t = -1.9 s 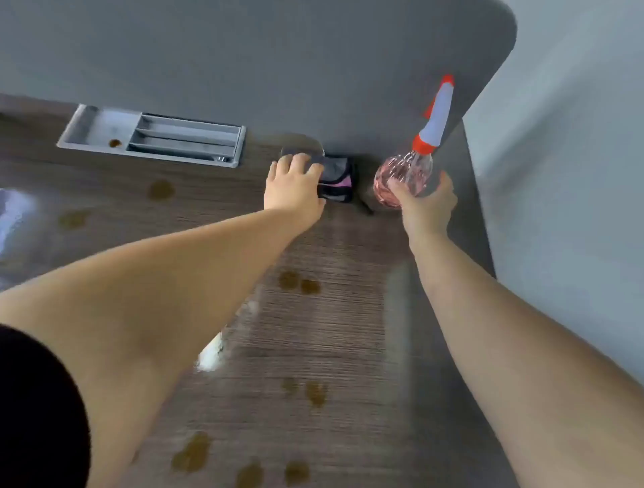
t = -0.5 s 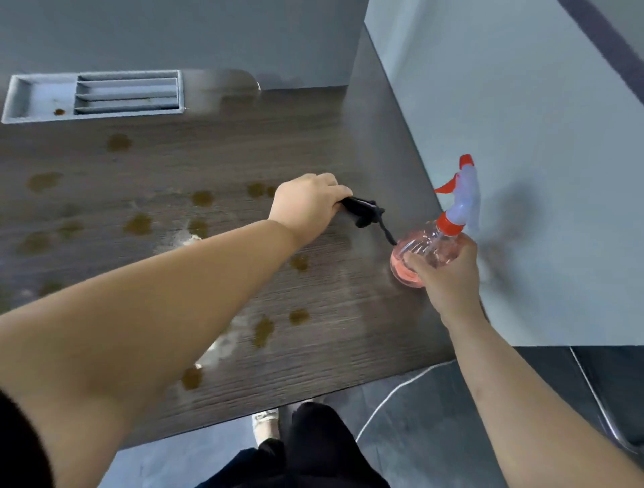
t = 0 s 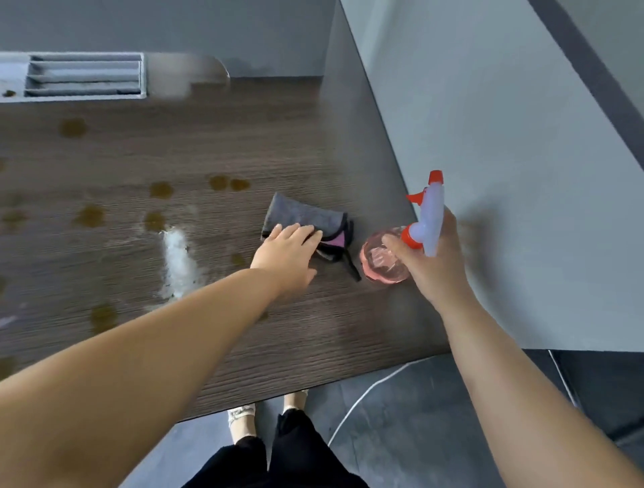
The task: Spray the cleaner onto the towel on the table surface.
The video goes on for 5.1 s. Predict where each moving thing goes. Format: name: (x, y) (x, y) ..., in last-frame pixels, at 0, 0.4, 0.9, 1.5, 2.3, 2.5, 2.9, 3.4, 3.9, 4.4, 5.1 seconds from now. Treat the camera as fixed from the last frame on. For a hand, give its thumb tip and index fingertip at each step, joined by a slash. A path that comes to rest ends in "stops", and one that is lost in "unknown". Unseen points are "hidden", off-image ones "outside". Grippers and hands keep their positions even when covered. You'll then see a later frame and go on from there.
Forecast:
pink spray bottle: (395, 249) (397, 251) (361, 300) (360, 291) (364, 302) (356, 301) (379, 303) (340, 284) (385, 302) (363, 307) (386, 297)
left hand: (317, 263)/(318, 222) (279, 237)/(268, 206) (255, 244)/(257, 219) (248, 246)/(258, 220) (247, 250)/(258, 221) (247, 251)/(258, 221) (248, 250)/(257, 221) (249, 251)/(257, 221) (246, 251)/(257, 221) (248, 251)/(257, 221) (251, 254)/(255, 223)
right hand: (386, 238)/(414, 200) (383, 211)/(388, 183) (312, 239)/(315, 249) (311, 233)/(314, 232) (309, 243)/(313, 246) (301, 242)/(308, 253) (329, 243)/(331, 236) (293, 226)/(296, 220) (331, 244)/(332, 228) (309, 247)/(313, 252) (341, 236)/(339, 234)

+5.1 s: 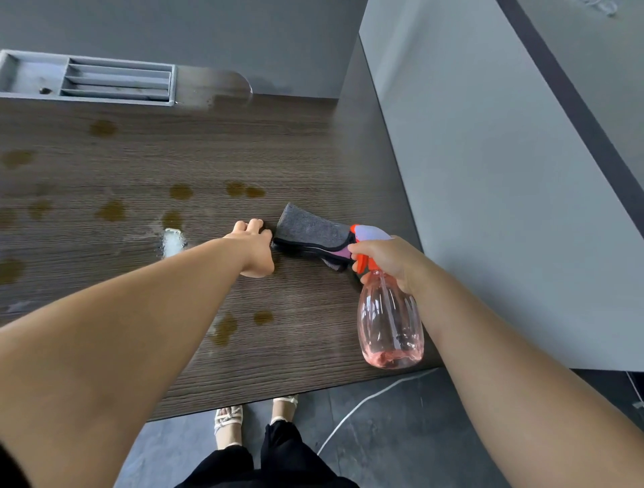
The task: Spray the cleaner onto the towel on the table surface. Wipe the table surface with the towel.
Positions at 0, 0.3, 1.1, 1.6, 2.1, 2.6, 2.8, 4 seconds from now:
pink spray bottle: (387, 309) (397, 295) (396, 233) (404, 229) stops
folded gray towel: (312, 235) (312, 235) (312, 235) (309, 233) (296, 220) (291, 260) (258, 270) (223, 335)
left hand: (261, 259)/(267, 230) (261, 259)/(266, 230) (264, 261)/(266, 231) (260, 238)/(267, 220) (188, 280)/(192, 254) (167, 313)/(176, 283) (189, 317)/(198, 288) (119, 380)/(127, 338)
right hand: (349, 248)/(346, 246) (375, 225)/(382, 205) (380, 258)/(411, 252) (316, 230)/(325, 201) (305, 233)/(299, 213) (279, 263)/(280, 234) (242, 276)/(237, 249) (206, 343)/(200, 314)

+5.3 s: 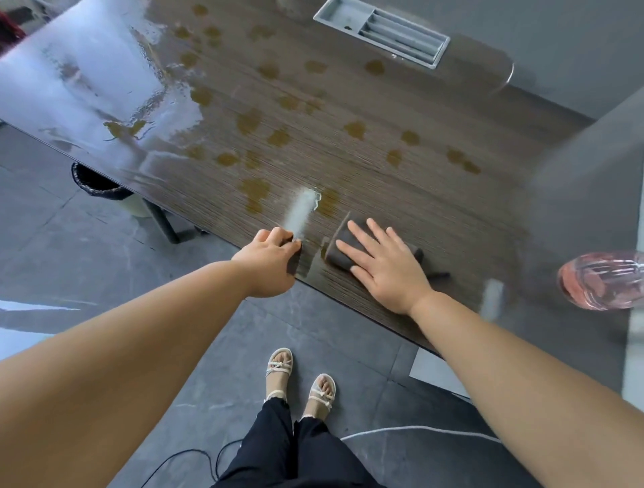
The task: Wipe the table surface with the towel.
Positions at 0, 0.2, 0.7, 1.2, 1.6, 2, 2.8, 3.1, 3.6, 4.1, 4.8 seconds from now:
folded gray towel: (366, 249) (407, 219) (387, 230) (359, 235) (357, 218) (369, 203) (350, 200) (345, 202) (324, 187) (292, 199) (310, 172)
left hand: (294, 269)/(301, 234) (293, 269)/(301, 233) (293, 267)/(301, 233) (292, 264)/(301, 233) (292, 265)/(301, 233) (289, 264)/(302, 233) (242, 247)/(258, 227) (241, 258)/(257, 229) (240, 259)/(257, 229) (218, 220)/(223, 198) (212, 220)/(221, 204)
right hand: (351, 265)/(339, 243) (387, 222)/(394, 198) (361, 233)/(370, 209) (337, 249)/(337, 224) (334, 226)/(338, 201) (345, 201)/(356, 178) (327, 200)/(338, 176) (326, 208)/(329, 187) (303, 194)/(311, 167) (269, 212)/(271, 184) (289, 176)/(298, 152)

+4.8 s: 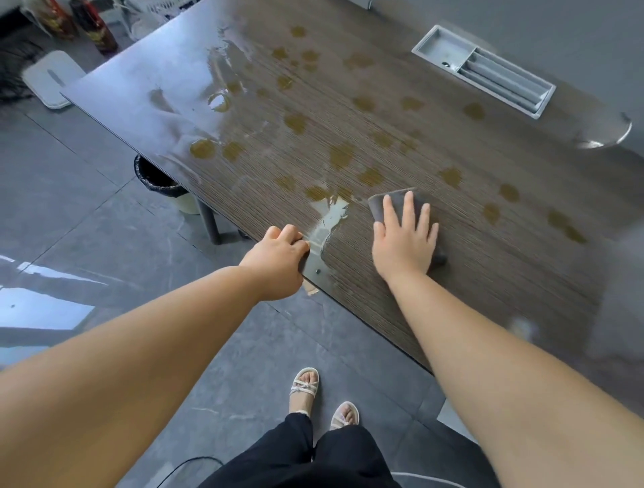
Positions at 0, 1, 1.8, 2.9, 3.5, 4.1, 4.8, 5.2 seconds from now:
folded gray towel: (402, 219) (352, 226) (345, 209) (362, 165) (382, 215) (467, 248) (511, 227) (505, 231)
left hand: (302, 261)/(308, 242) (291, 231)/(299, 209) (291, 240)/(296, 215) (289, 242)/(294, 217) (317, 237)/(315, 223) (417, 244)/(420, 225) (445, 254)/(433, 236) (447, 255)/(433, 238)
right hand: (380, 221)/(391, 195) (335, 244)/(326, 220) (324, 221)/(323, 195) (341, 170)/(347, 146) (365, 225)/(361, 202) (442, 253)/(449, 226) (483, 227)/(497, 204) (478, 235)/(488, 209)

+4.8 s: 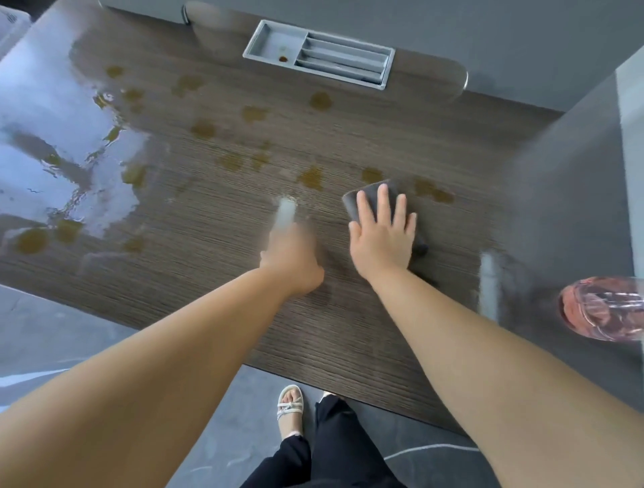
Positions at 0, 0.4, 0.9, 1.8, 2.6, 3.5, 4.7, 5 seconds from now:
folded gray towel: (379, 211) (374, 218) (392, 251) (432, 200) (404, 192) (364, 180) (320, 182) (311, 175)
left hand: (318, 265)/(309, 247) (320, 265)/(309, 249) (345, 247)/(333, 226) (348, 258)/(345, 229) (338, 247)/(335, 220) (292, 249)/(259, 205) stops
right hand: (353, 221)/(361, 192) (349, 231)/(353, 201) (376, 268)/(365, 242) (413, 211)/(412, 184) (388, 202)/(385, 177) (348, 191)/(344, 170) (310, 200)/(299, 185) (294, 190)/(290, 167)

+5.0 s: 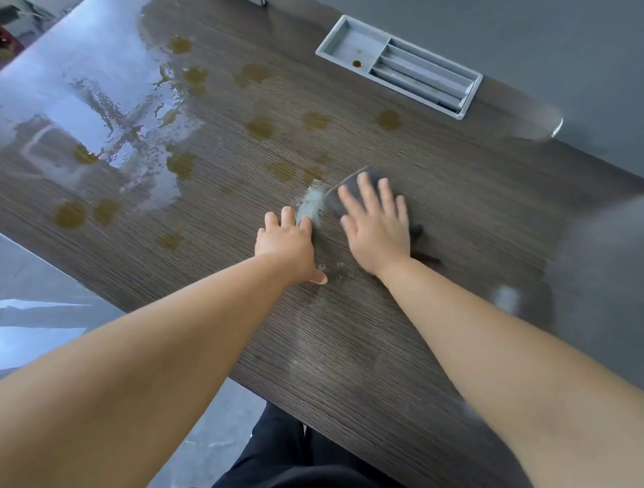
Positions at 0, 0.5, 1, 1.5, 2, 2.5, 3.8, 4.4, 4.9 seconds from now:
folded gray towel: (365, 203) (379, 225) (441, 235) (460, 250) (419, 209) (397, 171) (389, 126) (358, 115) (309, 133)
left hand: (328, 278)/(304, 219) (330, 278)/(306, 217) (347, 273)/(341, 231) (361, 279)/(356, 240) (351, 227)/(351, 200) (336, 191)/(329, 138) (328, 198)/(329, 136) (280, 151)/(278, 127) (268, 176)/(266, 147)
right hand: (344, 216)/(344, 189) (363, 243)/(354, 219) (418, 239)/(425, 212) (433, 243)/(451, 218) (392, 212)/(405, 184) (379, 177)/(380, 152) (371, 132)/(371, 109) (334, 115)/(345, 92) (292, 148)/(284, 124)

